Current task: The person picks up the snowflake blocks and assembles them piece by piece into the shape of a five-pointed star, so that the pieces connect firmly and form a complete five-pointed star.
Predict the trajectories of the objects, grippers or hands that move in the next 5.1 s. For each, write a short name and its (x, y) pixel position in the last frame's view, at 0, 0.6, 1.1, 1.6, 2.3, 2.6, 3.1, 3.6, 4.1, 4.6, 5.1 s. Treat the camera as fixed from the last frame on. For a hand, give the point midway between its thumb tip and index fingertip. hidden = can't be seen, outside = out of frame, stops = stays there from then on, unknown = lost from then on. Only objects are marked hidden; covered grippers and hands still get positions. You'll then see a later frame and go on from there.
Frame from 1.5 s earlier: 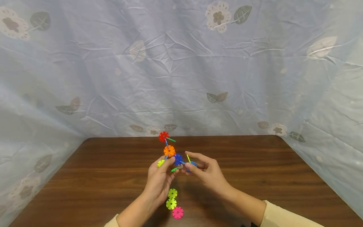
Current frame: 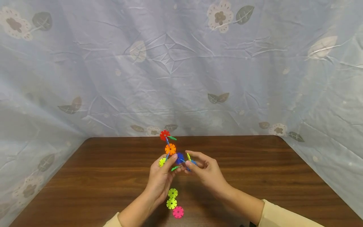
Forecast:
multicolored snowflake block assembly: (171, 153) (170, 150) (169, 151) (166, 150) (156, 149) (152, 148) (153, 147) (157, 147) (165, 147) (174, 149) (177, 150)
blue and yellow snowflake block section: (191, 162) (188, 162) (187, 162) (182, 164) (170, 163) (165, 162) (167, 162) (170, 163) (173, 166) (181, 170) (182, 171)
pink snowflake block: (178, 212) (178, 212) (178, 212) (178, 212) (178, 212) (178, 212) (178, 212) (179, 212) (192, 172) (192, 156) (191, 157)
left hand: (176, 155) (179, 157) (182, 157) (177, 155) (168, 153) (164, 152) (165, 151) (168, 153) (174, 155) (183, 160) (184, 161)
right hand: (185, 157) (184, 155) (182, 156) (179, 160) (178, 176) (176, 211) (173, 214) (176, 213) (189, 172) (190, 158) (188, 159)

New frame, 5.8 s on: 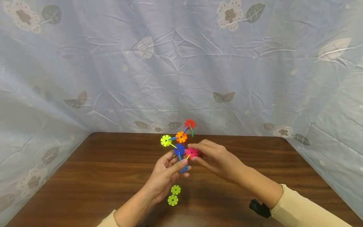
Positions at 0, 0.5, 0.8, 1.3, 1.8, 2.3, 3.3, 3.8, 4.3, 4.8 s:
multicolored snowflake block assembly: (180, 144) (164, 142) (157, 140) (155, 141) (155, 140) (157, 141) (168, 145) (170, 146) (172, 146) (174, 148)
blue and yellow snowflake block section: (184, 166) (169, 160) (163, 158) (162, 158) (162, 158) (164, 159) (169, 164) (171, 164) (172, 165) (175, 168)
pink snowflake block: (191, 153) (175, 147) (168, 144) (166, 145) (166, 145) (168, 146) (178, 152) (180, 152) (182, 154) (184, 157)
green and white snowflake block section: (181, 163) (181, 163) (181, 163) (181, 163) (177, 164) (183, 164) (198, 162) (200, 158) stops
left hand: (186, 154) (172, 150) (164, 148) (162, 149) (162, 149) (165, 149) (174, 153) (176, 152) (178, 153) (180, 156)
right hand: (189, 154) (185, 147) (185, 167) (176, 165) (174, 164) (178, 165) (190, 156) (194, 153) (194, 154) (192, 155)

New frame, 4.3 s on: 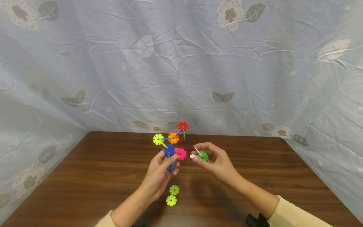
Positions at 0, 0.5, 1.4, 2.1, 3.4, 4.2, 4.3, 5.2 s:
multicolored snowflake block assembly: (171, 146) (173, 148) (174, 150) (172, 150) (172, 142) (157, 137) (156, 136) (163, 138)
blue and yellow snowflake block section: (171, 165) (173, 168) (174, 170) (170, 168) (160, 151) (142, 144) (141, 144) (148, 143)
pink snowflake block: (181, 154) (183, 157) (184, 160) (180, 159) (175, 152) (157, 145) (157, 145) (162, 147)
neon yellow snowflake block: (174, 190) (174, 190) (174, 190) (174, 190) (174, 190) (174, 190) (174, 190) (188, 166)
green and white snowflake block section: (200, 155) (198, 157) (196, 160) (193, 161) (185, 160) (167, 155) (167, 155) (171, 158)
left hand: (177, 153) (179, 156) (180, 158) (178, 156) (182, 153) (168, 149) (168, 149) (173, 150)
right hand: (193, 154) (191, 155) (188, 157) (188, 160) (183, 160) (180, 184) (177, 187) (186, 167)

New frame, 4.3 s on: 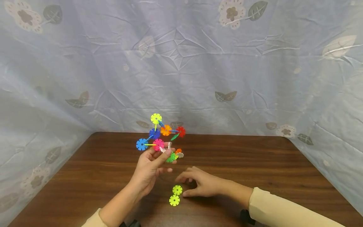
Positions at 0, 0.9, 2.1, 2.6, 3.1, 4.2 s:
multicolored snowflake block assembly: (158, 136) (165, 139) (173, 144) (175, 145) (182, 153) (166, 143)
blue and yellow snowflake block section: (143, 144) (150, 143) (158, 145) (161, 144) (170, 147) (151, 138)
pink snowflake block: (159, 145) (164, 147) (172, 151) (174, 151) (180, 158) (161, 146)
neon yellow snowflake block: (178, 190) (190, 166) (187, 149) (187, 150) (192, 160) (171, 145)
green and white snowflake block section: (169, 154) (173, 158) (180, 164) (180, 165) (182, 174) (164, 158)
left hand: (170, 149) (176, 150) (182, 158) (183, 159) (187, 169) (169, 148)
right hand: (179, 187) (188, 167) (186, 151) (186, 153) (191, 161) (192, 152)

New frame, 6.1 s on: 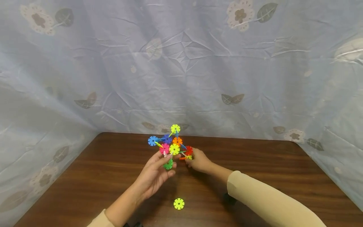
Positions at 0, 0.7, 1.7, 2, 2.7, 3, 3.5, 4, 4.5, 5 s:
multicolored snowflake block assembly: (169, 145) (172, 147) (180, 148) (180, 149) (181, 150) (182, 151) (180, 150) (180, 152) (180, 152) (180, 147)
blue and yellow snowflake block section: (154, 141) (158, 142) (166, 143) (166, 143) (169, 144) (168, 143) (167, 144) (167, 144) (167, 143) (168, 138)
pink snowflake block: (164, 149) (168, 150) (175, 153) (175, 153) (177, 153) (176, 154) (175, 153) (174, 155) (174, 155) (174, 149)
neon yellow snowflake block: (175, 149) (178, 151) (185, 154) (185, 156) (186, 157) (186, 158) (185, 158) (184, 160) (184, 160) (184, 154)
green and white snowflake block section: (168, 162) (171, 163) (177, 166) (176, 167) (177, 168) (177, 169) (177, 168) (176, 169) (174, 162) (172, 161)
orange, yellow and white snowflake block section: (187, 157) (198, 160) (199, 154) (199, 154) (200, 154) (200, 155) (199, 156) (198, 159) (197, 159) (198, 154)
left hand: (172, 151) (178, 154) (182, 154) (183, 155) (184, 156) (184, 156) (182, 156) (182, 158) (182, 158) (181, 153)
right hand: (184, 157) (197, 158) (195, 152) (193, 154) (195, 154) (195, 155) (193, 155) (193, 158) (191, 159) (193, 153)

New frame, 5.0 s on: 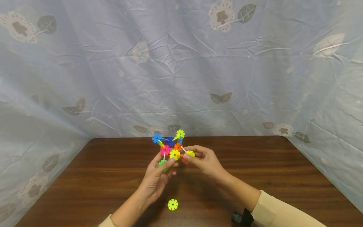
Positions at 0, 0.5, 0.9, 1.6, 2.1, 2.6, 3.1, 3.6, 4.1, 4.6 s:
multicolored snowflake block assembly: (171, 148) (171, 145) (171, 145) (166, 146) (165, 143) (167, 143) (173, 145) (179, 149) (182, 152) (182, 152)
blue and yellow snowflake block section: (158, 139) (160, 134) (161, 133) (157, 133) (155, 129) (158, 128) (165, 131) (175, 134) (182, 136) (182, 136)
pink snowflake block: (165, 150) (164, 146) (164, 145) (159, 145) (157, 142) (160, 141) (166, 144) (173, 147) (178, 149) (178, 149)
neon yellow snowflake block: (175, 154) (172, 152) (171, 152) (165, 154) (163, 151) (165, 151) (171, 153) (177, 157) (181, 160) (182, 161)
neon yellow snowflake block: (173, 204) (173, 204) (173, 204) (173, 204) (173, 204) (178, 200) (199, 161) (196, 151) (194, 154) (193, 155)
green and white snowflake block section: (163, 162) (160, 159) (159, 157) (152, 157) (150, 153) (152, 153) (157, 154) (163, 157) (167, 157) (167, 158)
orange, yellow and white snowflake block section: (187, 153) (185, 154) (184, 155) (177, 159) (175, 156) (178, 157) (182, 161) (188, 167) (192, 170) (192, 171)
left hand: (172, 153) (174, 153) (175, 153) (168, 153) (166, 150) (169, 150) (174, 153) (182, 157) (186, 159) (186, 160)
right hand: (183, 153) (180, 152) (179, 153) (180, 186) (170, 203) (177, 199) (197, 162) (195, 152) (193, 155) (192, 156)

